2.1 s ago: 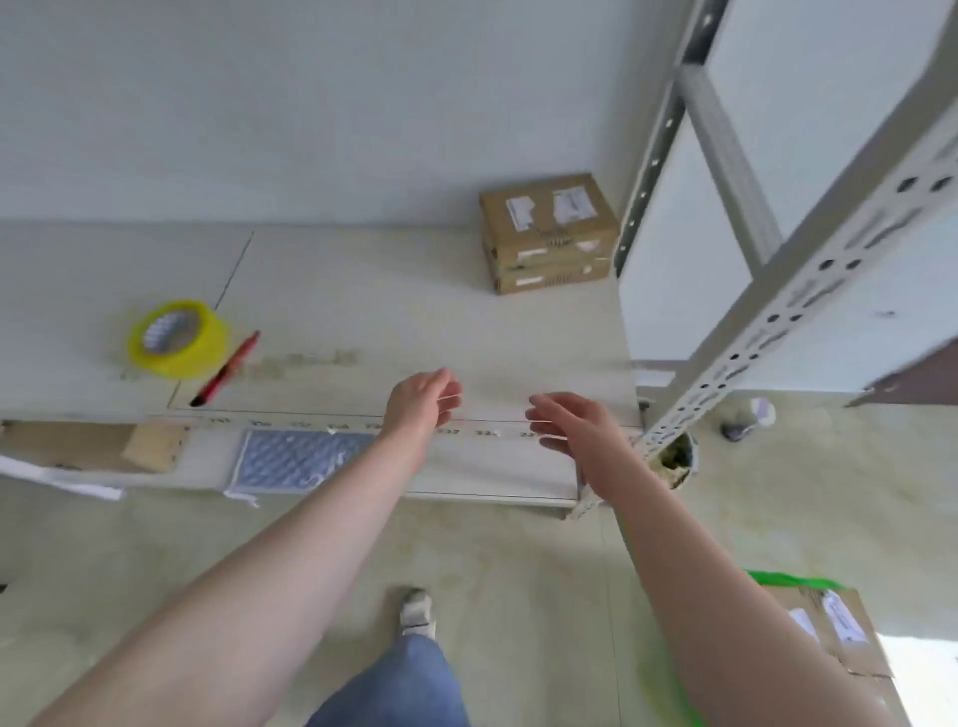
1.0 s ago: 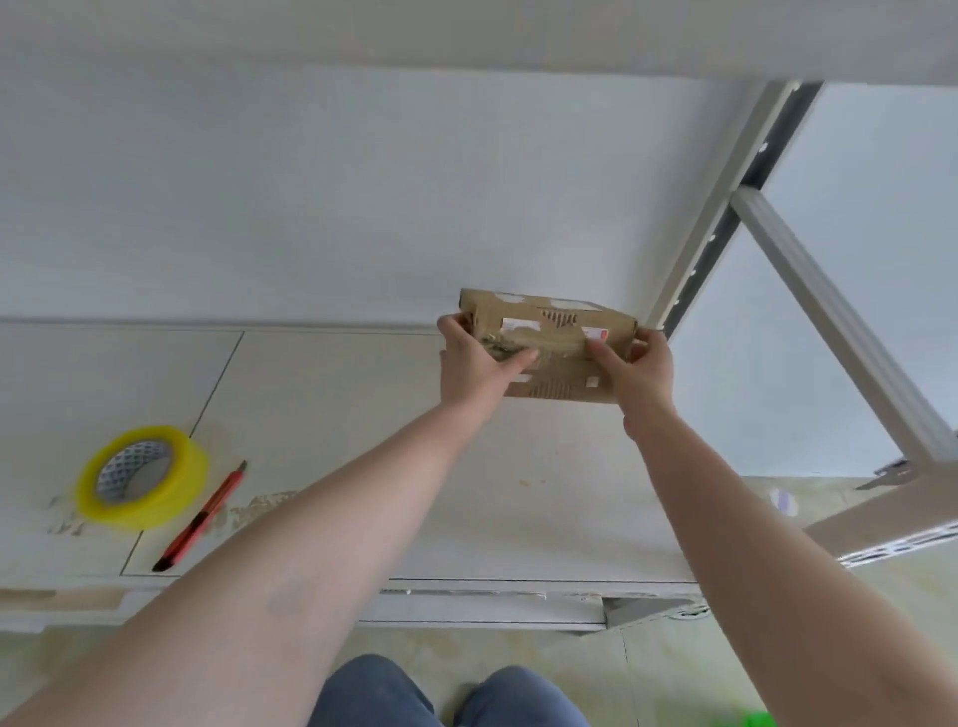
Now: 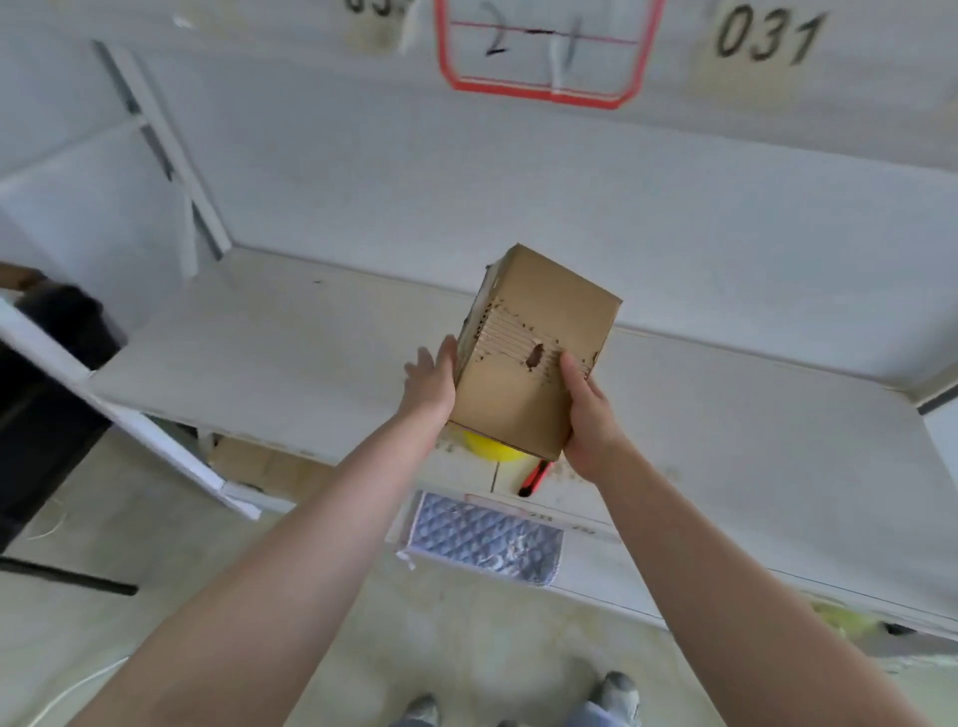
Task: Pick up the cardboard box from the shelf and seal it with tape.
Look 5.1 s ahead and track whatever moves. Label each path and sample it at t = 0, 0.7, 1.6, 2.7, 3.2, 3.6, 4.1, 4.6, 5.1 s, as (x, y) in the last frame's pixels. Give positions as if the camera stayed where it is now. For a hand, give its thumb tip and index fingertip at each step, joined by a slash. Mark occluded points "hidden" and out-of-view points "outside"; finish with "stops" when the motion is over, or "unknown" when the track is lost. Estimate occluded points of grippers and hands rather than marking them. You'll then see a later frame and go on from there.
small brown cardboard box: (534, 351) (368, 384) (419, 395) stops
yellow tape roll: (494, 442) (497, 414) (394, 347) (409, 343) (458, 363) (473, 375) (474, 377) (483, 386) (494, 409)
left hand: (446, 333)/(427, 347) (336, 369)/(325, 392) (347, 303)/(364, 303) (352, 301)/(338, 308) (332, 346)/(325, 355) (350, 360)/(345, 369) (346, 348)/(338, 365) (358, 347)/(352, 369) (359, 347)/(357, 371)
right hand: (556, 358)/(541, 359) (442, 409)/(483, 397) (364, 328)/(379, 346) (376, 317)/(416, 337) (394, 320)/(433, 329) (407, 329)/(450, 336) (410, 334)/(452, 337) (419, 341)/(468, 359) (421, 369)/(478, 382)

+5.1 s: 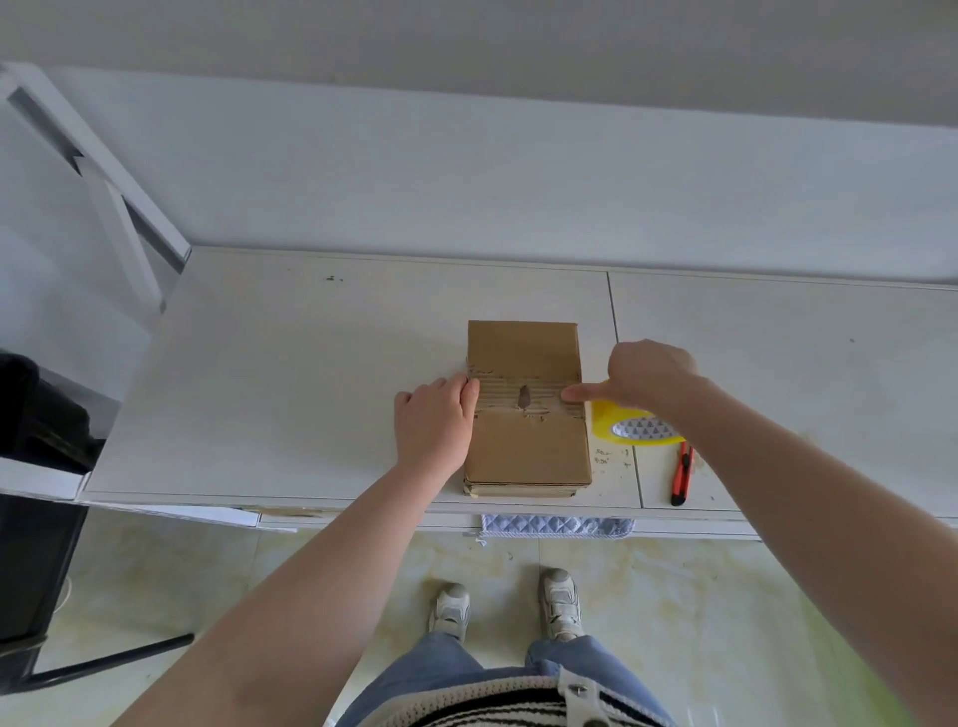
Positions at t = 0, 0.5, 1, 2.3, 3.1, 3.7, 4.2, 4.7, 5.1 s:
small brown cardboard box: (527, 406) (527, 406) (527, 406) (527, 406) (494, 397) (483, 395) (474, 392) (444, 394) (442, 396)
yellow tape roll: (641, 417) (631, 424) (631, 423) (629, 425) (625, 406) (593, 399) (577, 389) (566, 413) (533, 430)
left hand: (463, 376)/(462, 403) (467, 378)/(456, 421) (466, 383)/(465, 422) (544, 370)/(523, 314) (485, 366)/(449, 315) (455, 372)/(425, 324) (503, 365)/(423, 336) (422, 368)/(424, 368) (415, 370)/(382, 329)
right hand: (556, 392)/(627, 394) (556, 393)/(622, 400) (554, 393)/(618, 406) (554, 391)/(615, 410) (546, 379)/(611, 377) (516, 374)/(576, 376) (498, 362)/(560, 372) (502, 378)/(551, 390) (482, 384)/(525, 406)

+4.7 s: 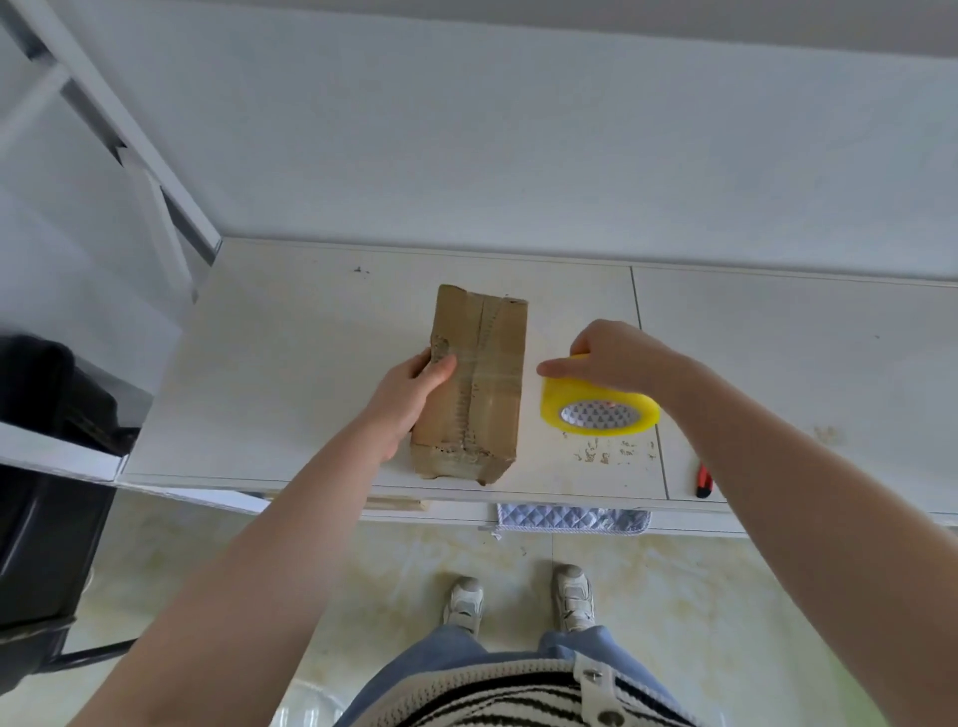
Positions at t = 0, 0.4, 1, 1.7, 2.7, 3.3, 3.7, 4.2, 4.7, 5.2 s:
small brown cardboard box: (472, 384) (469, 386) (471, 390) (505, 393) (519, 402) (520, 401) (522, 399) (521, 400) (506, 392) (485, 392)
yellow tape roll: (599, 402) (563, 419) (565, 423) (611, 409) (550, 370) (631, 402) (626, 416) (631, 411) (608, 375) (601, 371)
left hand: (456, 355)/(456, 356) (448, 358)/(415, 318) (531, 367)/(452, 302) (547, 373)/(470, 301) (469, 372)/(482, 363) (473, 372)/(487, 364) (514, 356)/(484, 307) (542, 369)/(503, 318) (534, 361)/(496, 315) (481, 362)/(448, 315)
right hand: (535, 366)/(583, 379) (513, 373)/(555, 396) (514, 369)/(559, 397) (560, 368)/(598, 382) (487, 339)/(540, 348) (556, 381)/(617, 381) (555, 387)/(609, 400) (568, 373)/(613, 394) (552, 326)/(603, 350) (555, 338)/(606, 359)

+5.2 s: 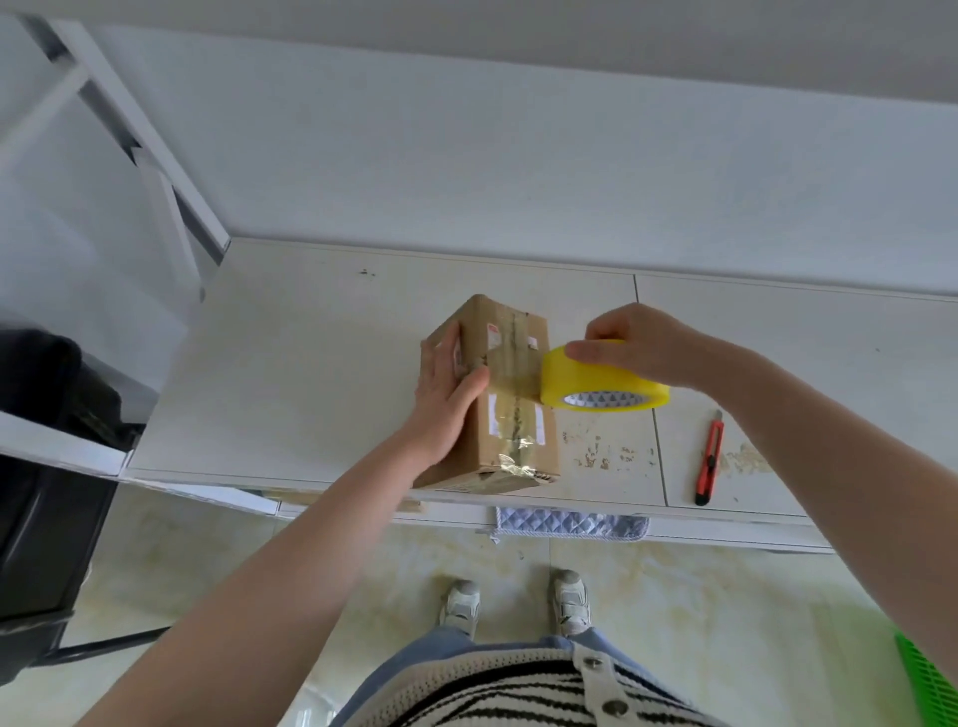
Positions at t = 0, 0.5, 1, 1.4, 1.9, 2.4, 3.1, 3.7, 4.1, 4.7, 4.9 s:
small brown cardboard box: (488, 396) (477, 395) (472, 400) (471, 399) (488, 398) (531, 396) stops
yellow tape roll: (603, 378) (601, 379) (568, 423) (559, 420) (600, 412) (588, 364) (648, 388) (634, 427) stops
left hand: (485, 366)/(454, 319) (466, 359)/(427, 343) (456, 375)/(433, 352) (525, 380)/(443, 314) (534, 381)/(458, 313) (496, 359)/(473, 337) (468, 363)/(467, 403) (489, 366)/(466, 405) (473, 379)/(451, 377) (553, 376)/(541, 319) (562, 377)/(544, 320)
right hand: (559, 345)/(608, 366) (526, 350)/(598, 354) (514, 385)/(568, 403) (532, 389)/(550, 414) (563, 371)/(599, 400) (549, 317)/(573, 342) (574, 360)/(629, 361) (572, 395)/(613, 405) (566, 393)/(612, 400) (567, 393)/(612, 401) (596, 392)/(631, 411)

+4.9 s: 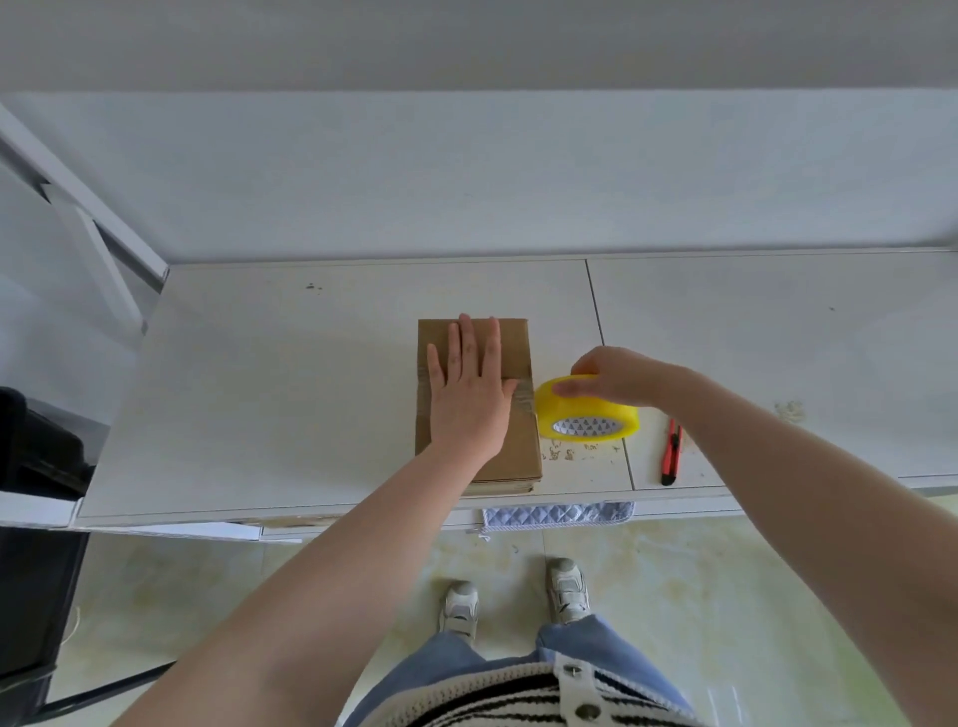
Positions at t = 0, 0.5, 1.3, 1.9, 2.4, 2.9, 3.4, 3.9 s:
yellow tape roll: (585, 409) (606, 398) (596, 395) stops
red utility knife: (671, 448) (671, 448) (671, 436) (557, 360) (583, 400) (589, 417) (688, 357) (667, 426)
left hand: (511, 374)/(486, 318) (535, 384)/(489, 322) (537, 383)/(489, 321) (536, 384)/(489, 322) (525, 381)/(474, 319) stops
right hand: (547, 385)/(586, 400) (546, 389)/(590, 382) (666, 429)/(688, 422) (552, 337)/(537, 372) (557, 382)/(575, 405) (564, 403)/(594, 415) (696, 344)/(675, 356) (595, 332)/(590, 323)

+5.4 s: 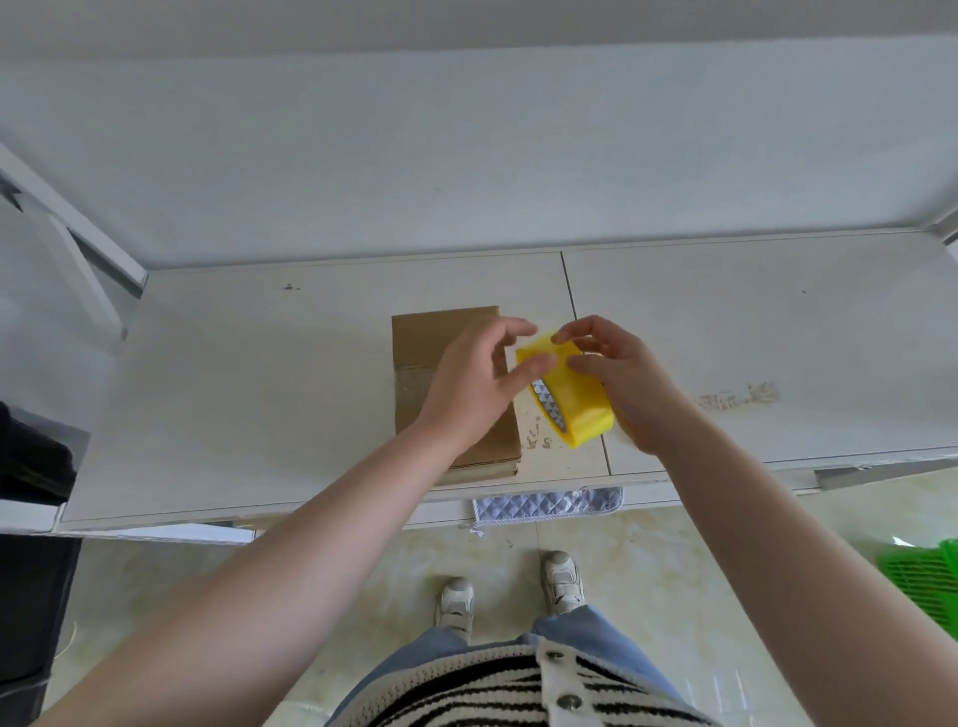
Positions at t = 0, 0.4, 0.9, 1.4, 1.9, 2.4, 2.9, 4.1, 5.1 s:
yellow tape roll: (566, 390) (539, 367) (540, 364) (542, 357) (541, 352) (533, 358) (580, 363) (595, 361) (632, 376)
red utility knife: hidden hidden hidden hidden hidden hidden hidden (631, 386) (697, 393)
left hand: (550, 354)/(536, 332) (521, 325)/(510, 327) (529, 311)/(526, 310) (519, 301)/(527, 296) (529, 295)/(521, 308) (470, 296)/(467, 287) (511, 383)/(482, 329) (591, 340)/(559, 356) (607, 369)/(584, 369)
right hand: (568, 365)/(553, 346) (537, 348)/(543, 288) (552, 315)/(550, 329) (550, 298)/(547, 313) (538, 304)/(550, 299) (535, 313)/(525, 297) (627, 327)/(605, 313) (641, 411)/(653, 388) (714, 387)/(716, 383)

